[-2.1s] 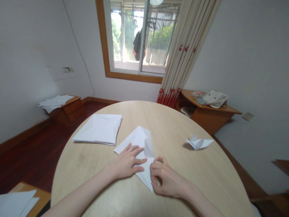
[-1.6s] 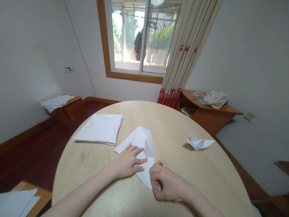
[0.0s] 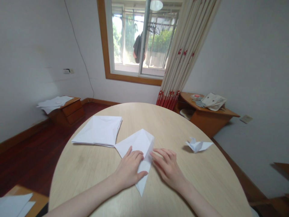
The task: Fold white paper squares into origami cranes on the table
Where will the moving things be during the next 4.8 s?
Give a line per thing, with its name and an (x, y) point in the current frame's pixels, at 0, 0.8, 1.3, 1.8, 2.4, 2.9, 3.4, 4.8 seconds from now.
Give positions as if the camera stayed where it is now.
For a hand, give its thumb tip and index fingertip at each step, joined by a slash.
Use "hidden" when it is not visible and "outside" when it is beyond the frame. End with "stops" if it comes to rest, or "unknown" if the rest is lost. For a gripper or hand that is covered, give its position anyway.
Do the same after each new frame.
partly folded white paper square: (139, 151) (143, 154) (143, 153) (146, 151) (148, 151) (148, 155) stops
left hand: (146, 172)/(145, 161) (150, 198)/(151, 167) (148, 209)/(152, 169) (146, 176)/(148, 162) (142, 160)/(143, 151) (144, 160)/(145, 146) (141, 165)/(146, 142) (140, 167)/(145, 142)
right hand: (157, 161)/(150, 154) (159, 158)/(154, 157) (163, 156)/(160, 158) (161, 158)/(161, 161) (154, 164)/(155, 168) (150, 169)/(151, 172) (150, 169)/(151, 169) (150, 167)/(150, 168)

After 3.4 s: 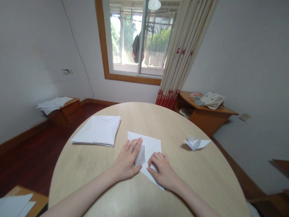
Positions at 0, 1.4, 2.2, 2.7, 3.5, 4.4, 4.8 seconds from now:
left hand: (139, 163)/(144, 140) (138, 165)/(144, 141) (138, 160)/(138, 135) stops
right hand: (148, 167)/(149, 167) (148, 165)/(149, 166) (142, 165)/(146, 168) (139, 162)/(143, 167) (143, 168)/(146, 171) (152, 183)/(154, 186) (155, 192)/(157, 191)

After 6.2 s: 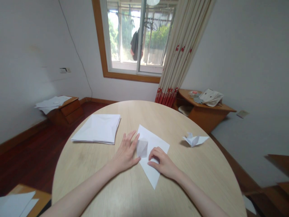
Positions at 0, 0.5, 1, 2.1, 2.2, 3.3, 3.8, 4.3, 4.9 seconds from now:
partly folded white paper square: (152, 150) (152, 150) (152, 150) (147, 149) (147, 149) (149, 148) (150, 147) (151, 145) (151, 144)
left hand: (138, 155)/(140, 134) (139, 156)/(151, 148) (141, 156)/(146, 147) (147, 169)/(146, 168) (148, 170)/(147, 169) (149, 174)/(142, 160) (146, 170)/(141, 160) (145, 162)/(140, 160) (143, 158)/(140, 159)
right hand: (147, 162)/(150, 162) (147, 162)/(148, 154) (147, 162)/(145, 150) (149, 158)/(144, 151) (150, 158)/(144, 151) (154, 158)/(148, 155) (157, 162)/(146, 159) (152, 180)/(150, 158) (159, 157)/(160, 157)

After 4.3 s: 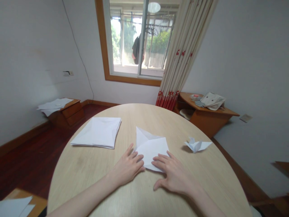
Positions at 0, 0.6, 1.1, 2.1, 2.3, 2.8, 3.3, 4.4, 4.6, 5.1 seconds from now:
partly folded white paper square: (152, 151) (152, 149) (150, 149) (147, 152) (146, 153) (146, 153) (145, 154) (142, 155) stops
left hand: (145, 168)/(141, 166) (143, 164)/(140, 165) (145, 169)/(142, 168) (146, 176)/(143, 172) (147, 177)/(145, 174) (147, 178)/(149, 169) (147, 180)/(150, 165) (147, 175)/(147, 167) stops
right hand: (153, 188)/(151, 164) (160, 164)/(161, 163) (162, 153)/(163, 145) (153, 155)/(166, 139) (152, 156)/(164, 140) (152, 158)/(161, 141) (152, 159)/(160, 141) (157, 160)/(157, 158) (155, 161)/(159, 167) (155, 162)/(159, 169)

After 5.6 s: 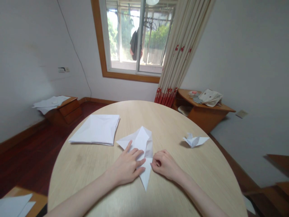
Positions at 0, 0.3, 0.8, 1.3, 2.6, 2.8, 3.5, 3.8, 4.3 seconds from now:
partly folded white paper square: (142, 151) (142, 150) (142, 151) (142, 151) (143, 150) (143, 150) (146, 149) stops
left hand: (146, 168)/(147, 162) (145, 167)/(147, 162) (144, 167)/(147, 163) (144, 167)/(147, 162) (148, 175)/(144, 165) (149, 176)/(143, 164) (146, 177)/(147, 164) (144, 180)/(150, 165) (138, 179)/(150, 166)
right hand: (154, 163)/(157, 168) (153, 167)/(156, 172) (152, 176)/(156, 179) (151, 184)/(155, 186) (152, 157)/(152, 161) (152, 157)/(151, 159) (155, 156)/(153, 155) (157, 156)/(158, 158) (157, 157)/(161, 162)

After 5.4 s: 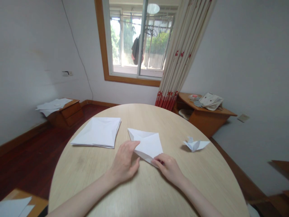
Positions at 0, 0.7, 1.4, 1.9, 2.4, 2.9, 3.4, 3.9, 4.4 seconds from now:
left hand: (137, 157)/(140, 143) (141, 158)/(133, 138) (140, 160)/(134, 140) (140, 159)/(135, 141) (140, 159)/(137, 142) (139, 159)/(136, 140) stops
right hand: (153, 159)/(153, 163) (148, 163)/(148, 163) (150, 164)/(149, 165) (147, 160)/(150, 162) (148, 159)/(150, 162) (148, 158)/(150, 162) (146, 161)/(149, 165) (141, 162)/(144, 165) (141, 163)/(144, 166)

